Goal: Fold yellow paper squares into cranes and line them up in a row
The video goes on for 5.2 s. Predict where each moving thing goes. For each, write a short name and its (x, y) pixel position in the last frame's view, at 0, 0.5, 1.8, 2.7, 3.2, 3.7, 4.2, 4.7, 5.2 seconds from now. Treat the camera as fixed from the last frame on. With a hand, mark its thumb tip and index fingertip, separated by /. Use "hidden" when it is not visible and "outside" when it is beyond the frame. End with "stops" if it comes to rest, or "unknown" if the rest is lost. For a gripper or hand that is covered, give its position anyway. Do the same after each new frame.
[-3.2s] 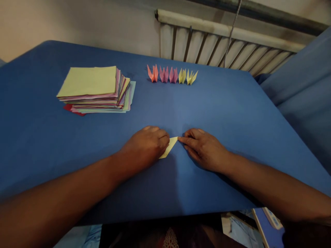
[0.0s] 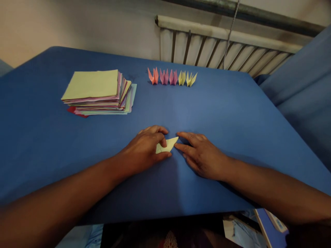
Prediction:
left hand: (168, 154)/(165, 149) (168, 153)/(167, 145) (171, 147)/(166, 149) (170, 146)/(166, 149) (170, 146)/(165, 149) (169, 144)/(168, 139) (172, 144)/(173, 141) (172, 146)/(174, 142) (171, 146)/(170, 141)
right hand: (186, 157)/(174, 147) (186, 157)/(173, 150) (187, 154)/(175, 146) (185, 153)/(174, 143) (188, 148)/(178, 139) (185, 154)/(173, 142) stops

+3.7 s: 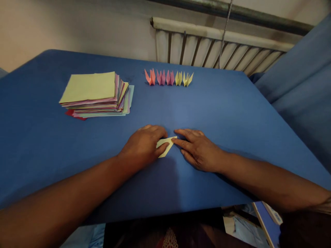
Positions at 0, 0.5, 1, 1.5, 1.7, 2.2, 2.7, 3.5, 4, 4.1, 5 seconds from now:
left hand: (168, 144)/(167, 139) (171, 143)/(172, 140) (171, 146)/(173, 142) (169, 145)/(168, 141) (169, 144)/(168, 142) (169, 142)/(167, 140) (169, 142)/(167, 141) (170, 147)/(170, 145) stops
right hand: (183, 153)/(171, 141) (183, 152)/(172, 141) (183, 151)/(173, 141) (183, 152)/(173, 142) (183, 152)/(172, 141) (183, 151)/(171, 141) (183, 151)/(171, 140) (181, 152)/(170, 140) (180, 153)/(176, 133) (180, 154)/(172, 137) (179, 154)/(177, 133)

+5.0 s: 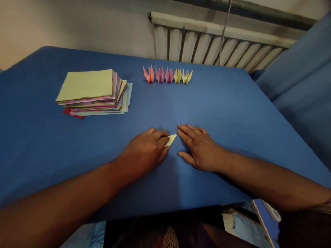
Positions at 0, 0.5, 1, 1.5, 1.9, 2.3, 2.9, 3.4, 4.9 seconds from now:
partly folded yellow paper: (169, 142) (169, 142) (169, 141) (159, 149) (158, 148) (157, 150) (158, 152) (159, 138) (160, 124)
left hand: (169, 147)/(171, 142) (168, 148)/(171, 143) (167, 147)/(170, 142) (157, 146)/(154, 154) (156, 144)/(155, 140) (157, 148)/(156, 141) (158, 148)/(157, 144) (163, 138)/(157, 142) (152, 126)/(153, 121)
right hand: (179, 153)/(176, 132) (179, 153)/(177, 132) (178, 154)/(175, 131) (178, 154)/(171, 138) (179, 154)/(173, 138) (159, 146)/(163, 137) (162, 152)/(162, 144) (157, 134)/(163, 134) (165, 125)/(169, 124)

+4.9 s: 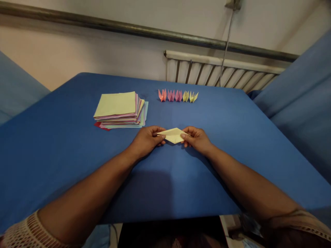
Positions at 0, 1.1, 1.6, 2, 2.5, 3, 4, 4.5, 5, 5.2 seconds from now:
partly folded yellow paper: (174, 136) (178, 142) (176, 142) (177, 142) (176, 142) (177, 142) (177, 142) (177, 142) (173, 142) (173, 142)
left hand: (167, 137)/(168, 133) (174, 150)/(177, 145) (174, 148)/(174, 146) (174, 146)/(173, 147) (172, 145)/(172, 147) (173, 144)/(173, 146) (171, 145)/(177, 145) (171, 146)/(179, 146) (162, 145)/(168, 146) (170, 138)/(171, 134)
right hand: (179, 136)/(181, 136) (189, 139)/(189, 136) (181, 147)/(178, 146) (177, 150)/(176, 146) (180, 144)/(179, 147) (181, 143)/(182, 145) (183, 150)/(179, 151) (182, 149)/(176, 147) stops

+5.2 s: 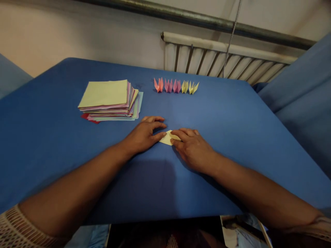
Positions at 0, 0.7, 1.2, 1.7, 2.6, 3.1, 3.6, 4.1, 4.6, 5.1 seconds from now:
left hand: (165, 134)/(167, 128) (170, 134)/(171, 131) (169, 134)/(169, 135) (164, 135)/(165, 135) (168, 140)/(168, 141) (169, 136)/(170, 137) (168, 133)/(166, 134) (168, 135)/(167, 134) (169, 140)/(168, 139) (170, 136)/(169, 136)
right hand: (176, 147)/(171, 143) (176, 148)/(169, 142) (175, 148)/(169, 143) (176, 149)/(170, 142) (174, 140)/(172, 140) (176, 135)/(174, 137) (176, 134)/(175, 135) (178, 134)/(179, 134) (178, 141)/(177, 137) (177, 135)/(175, 136)

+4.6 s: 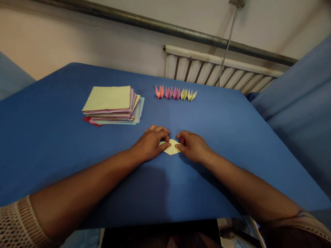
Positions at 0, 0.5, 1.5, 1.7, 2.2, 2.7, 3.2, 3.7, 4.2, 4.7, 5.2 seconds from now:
partly folded yellow paper: (172, 147) (172, 141) (169, 137) (169, 137) (171, 137) (170, 137) (167, 137) (168, 139) (166, 139) (167, 139) (168, 138)
left hand: (169, 145)/(168, 144) (171, 141)/(169, 141) (165, 142)/(165, 143) (164, 139)/(162, 142) (165, 141)/(170, 141) (164, 148)/(170, 145) (161, 141)/(162, 140) (166, 136)/(166, 135) (161, 137)/(163, 137) (166, 143)/(167, 142) (165, 140)/(165, 141)
right hand: (177, 145)/(177, 142) (177, 140)/(175, 140) (172, 144)/(172, 143) (174, 140)/(175, 142) (177, 139)/(177, 141) (174, 151)/(166, 144) (173, 150)/(166, 144) (172, 151)/(165, 144) (173, 150)/(166, 143) (173, 146)/(167, 143) (173, 140)/(170, 140)

